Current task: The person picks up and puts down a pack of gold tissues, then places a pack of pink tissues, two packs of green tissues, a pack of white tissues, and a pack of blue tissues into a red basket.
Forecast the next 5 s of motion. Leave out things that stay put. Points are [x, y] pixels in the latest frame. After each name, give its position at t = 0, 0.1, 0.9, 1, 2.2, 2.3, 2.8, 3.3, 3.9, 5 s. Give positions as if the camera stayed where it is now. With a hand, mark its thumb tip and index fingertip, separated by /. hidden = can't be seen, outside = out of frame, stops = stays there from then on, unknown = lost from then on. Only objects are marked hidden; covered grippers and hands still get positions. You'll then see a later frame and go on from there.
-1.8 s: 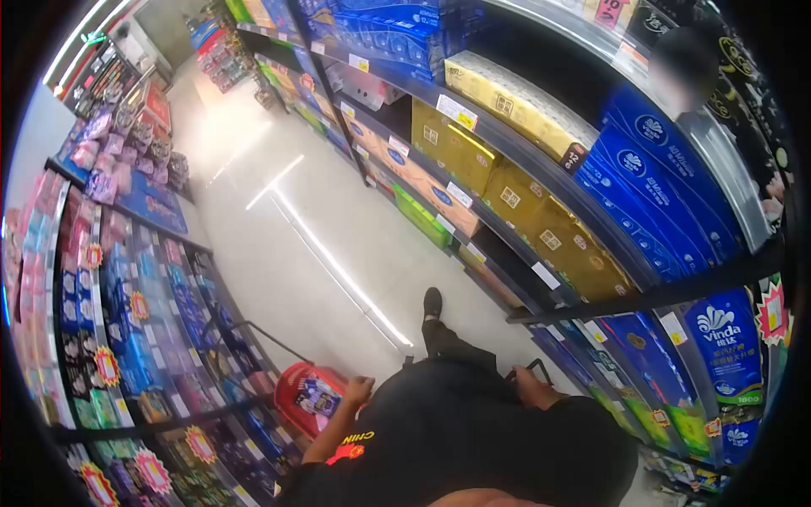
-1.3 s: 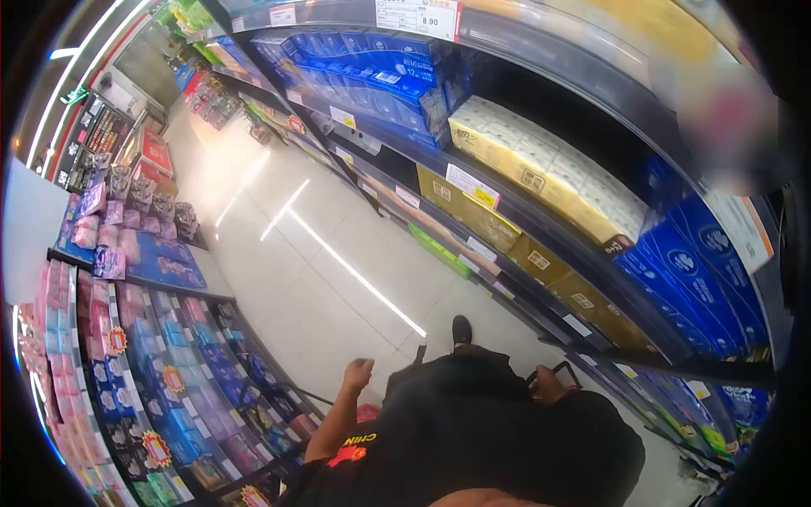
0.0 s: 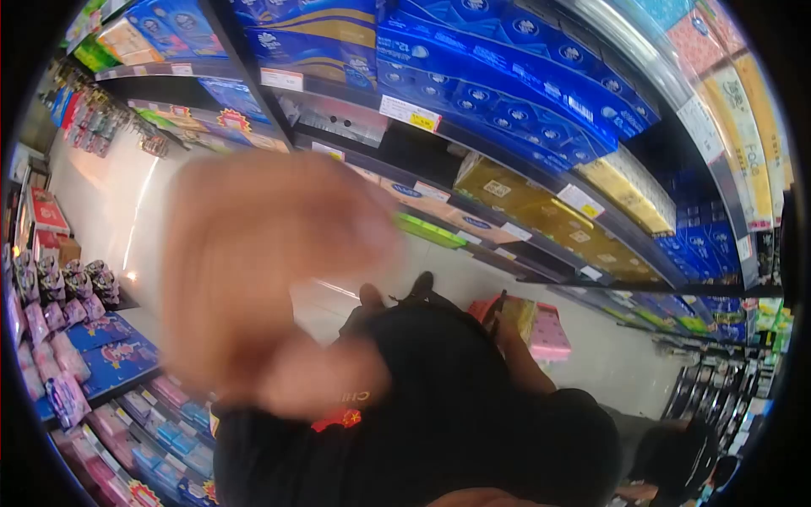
red wheeled shopping basket: [513, 324] [522, 321] [517, 312] [516, 307] [513, 282] [513, 280] [499, 280] [485, 286] [495, 299] [485, 309]
left hand: [397, 324]/[389, 250] [532, 467]/[536, 409] [604, 367]/[614, 325] [622, 343]/[634, 300] [514, 254]/[540, 184] [506, 275]/[535, 202] [458, 264]/[498, 181] [398, 284]/[457, 194] [369, 287]/[439, 187] [275, 229]/[339, 183]
right hand: [495, 312]/[492, 318] [495, 314]/[492, 320] [480, 304]/[480, 310] [481, 304]/[480, 309] [460, 310]/[456, 316] [458, 313]/[454, 318] [449, 316]/[445, 321] [443, 317]/[438, 321] [442, 320]/[438, 323] [441, 315]/[445, 316]

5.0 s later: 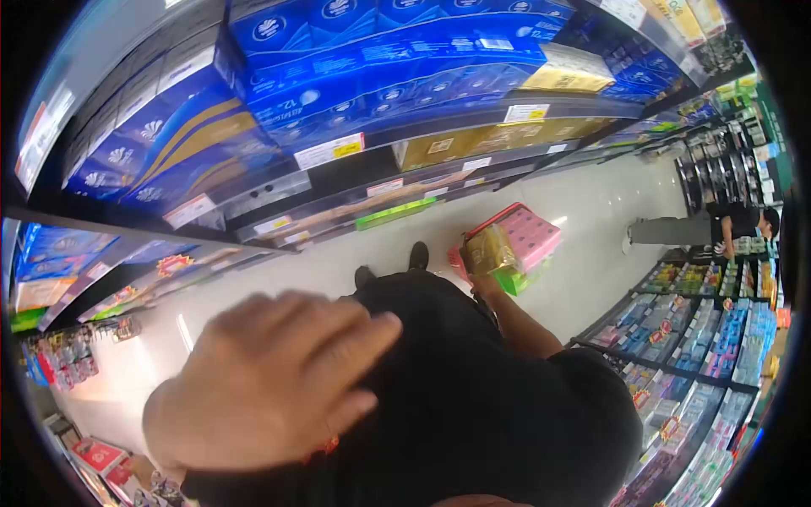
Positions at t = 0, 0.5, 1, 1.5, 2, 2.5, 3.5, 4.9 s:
red wheeled shopping basket: [499, 246] [504, 247] [520, 242] [519, 231] stops
gold tissue pack: [489, 252] [489, 252] [489, 252] [491, 244] [488, 245] [486, 251] [465, 240] [374, 178]
left hand: [364, 403]/[381, 327] [348, 293]/[347, 290] [313, 300]/[313, 305] [410, 269]/[396, 265] [398, 300]/[385, 296] [415, 285]/[402, 282] [400, 224]/[419, 238] [326, 169]/[328, 169]
right hand: [467, 276]/[469, 273] [459, 284]/[463, 294] [477, 269]/[471, 279] [512, 248]/[523, 238] [507, 245]/[515, 242] [507, 247]/[506, 246] [522, 224]/[533, 229] [415, 208]/[420, 194]

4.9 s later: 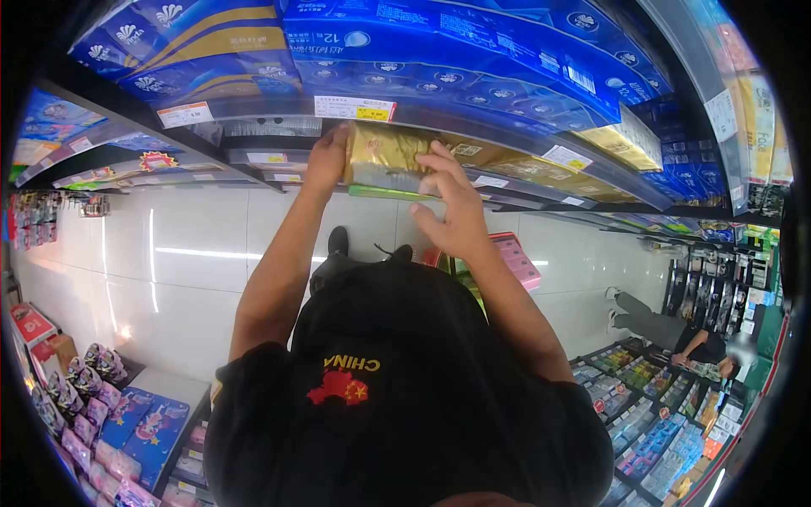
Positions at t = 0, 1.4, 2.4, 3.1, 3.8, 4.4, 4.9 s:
red wheeled shopping basket: [488, 260] [473, 263] [504, 264] [487, 273] [434, 282] [416, 272] [415, 272]
pink tissue pack: [517, 262] [517, 262] [520, 267] [512, 271] [472, 279] [447, 275] [443, 273]
large green tissue pack: [471, 281] [471, 281] [479, 299] [496, 303] [473, 309] [451, 315] [413, 300]
left hand: [343, 124]/[345, 125] [376, 125]/[360, 109] [343, 250]/[335, 253] [364, 269]/[355, 264] [229, 298]/[231, 305] [252, 269]/[250, 274] [245, 250]/[244, 245]
right hand: [417, 205]/[428, 193] [463, 297]/[462, 294] [479, 272]/[464, 284] [468, 270]/[452, 286] [414, 276]/[406, 290] [393, 258]/[390, 270] [371, 273]/[362, 282]

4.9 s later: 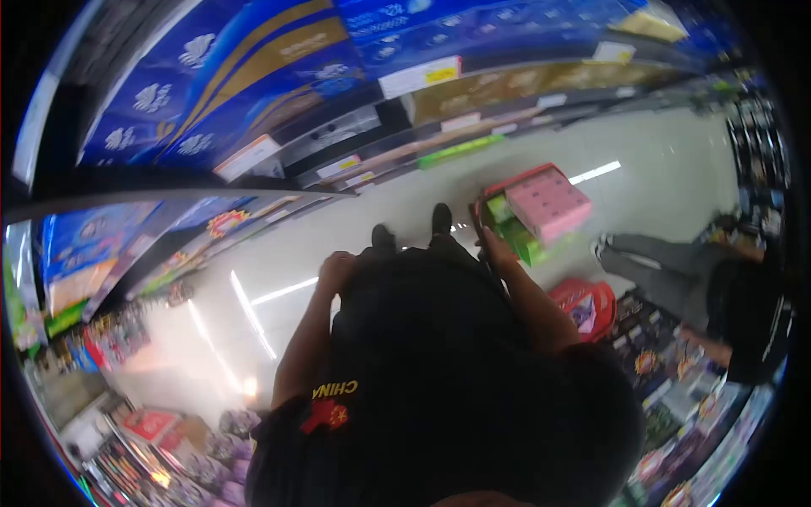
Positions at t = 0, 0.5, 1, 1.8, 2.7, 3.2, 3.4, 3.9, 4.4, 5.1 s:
red wheeled shopping basket: [522, 213] [511, 226] [502, 226] stops
pink tissue pack: [547, 204] [538, 220] [538, 220] [536, 217] [431, 205] [323, 223] [328, 210] [326, 180] [301, 159] [311, 153]
left hand: [352, 261]/[349, 257] [324, 268]/[321, 277] [342, 251]/[340, 250] [386, 248]/[377, 244] [355, 224]/[365, 230] [284, 225]/[304, 211] [288, 220]/[308, 207] [269, 203]/[280, 188] [254, 209]/[265, 191] [254, 198]/[247, 177]
right hand: [484, 230]/[477, 243] [460, 254]/[457, 269] [502, 261]/[506, 259] [531, 246]/[530, 244] [469, 230]/[454, 233] [354, 280]/[357, 295] [353, 267]/[358, 283] [335, 214]/[339, 234] [290, 201]/[279, 168] [418, 206]/[413, 197]

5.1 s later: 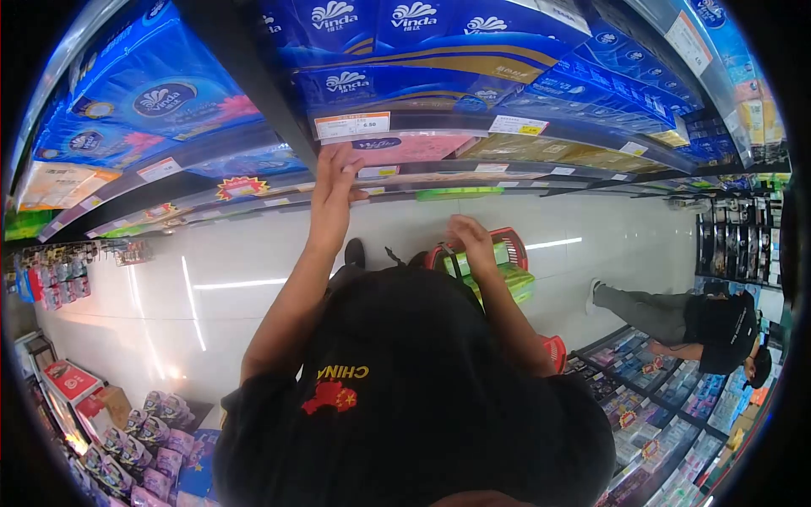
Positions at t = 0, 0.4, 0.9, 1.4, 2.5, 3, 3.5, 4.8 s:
red wheeled shopping basket: [482, 260] [482, 260] [482, 260] [485, 264] [472, 279] [439, 280] [375, 260] [310, 292]
large green tissue pack: [507, 285] [507, 285] [507, 285] [506, 286] [501, 304] hidden hidden [311, 319]
left hand: [346, 165]/[328, 144] [347, 166]/[329, 146] [361, 242]/[356, 236] [336, 252]/[332, 252] [315, 300]/[312, 296] [247, 364]/[252, 367] [231, 355]/[237, 357] [154, 266]/[160, 263]
right hand: [457, 227]/[453, 218] [458, 213]/[451, 208] [477, 262]/[474, 265] [460, 288]/[463, 287] [439, 278]/[433, 288] [379, 280]/[381, 293] [333, 258]/[333, 270] [244, 302]/[247, 311]

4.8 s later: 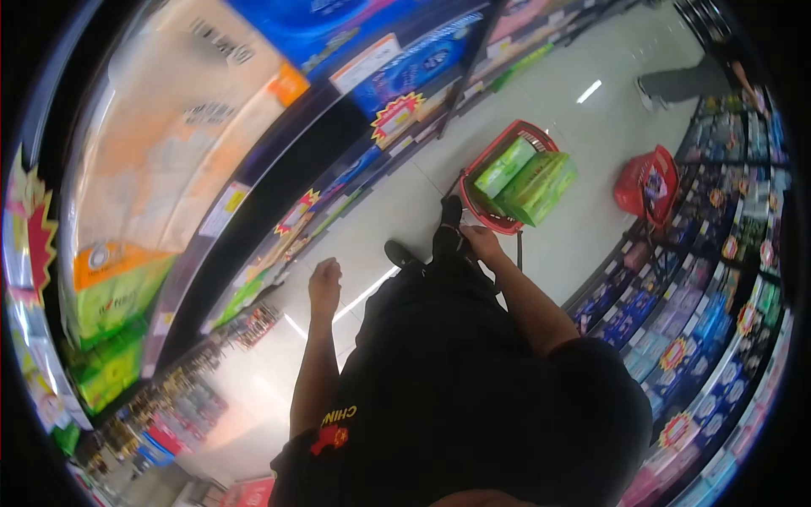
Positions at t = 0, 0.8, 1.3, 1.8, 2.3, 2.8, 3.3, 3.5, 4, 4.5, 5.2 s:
large green tissue pack: [539, 188] [548, 174] [539, 179] [539, 172] [533, 164] [483, 119] [294, 205] [265, 222] [237, 247] [256, 196] [288, 176]
left hand: [335, 266]/[336, 261] [360, 173]/[338, 153] [369, 169]/[342, 148] [365, 172]/[338, 147] [363, 172]/[338, 147] [361, 162]/[333, 147] [293, 204]/[328, 189] [276, 218]/[305, 199] [250, 244]/[269, 222] [244, 227]/[259, 218] [233, 201]/[236, 196]
right hand: [463, 225]/[465, 238] [527, 210]/[532, 214] [537, 198]/[542, 200] [540, 189]/[543, 196] [537, 172]/[530, 176] [508, 179]/[505, 195] [391, 281]/[401, 281] [361, 303]/[382, 297] [327, 295]/[342, 283] [296, 219]/[291, 216] [416, 214]/[412, 207]

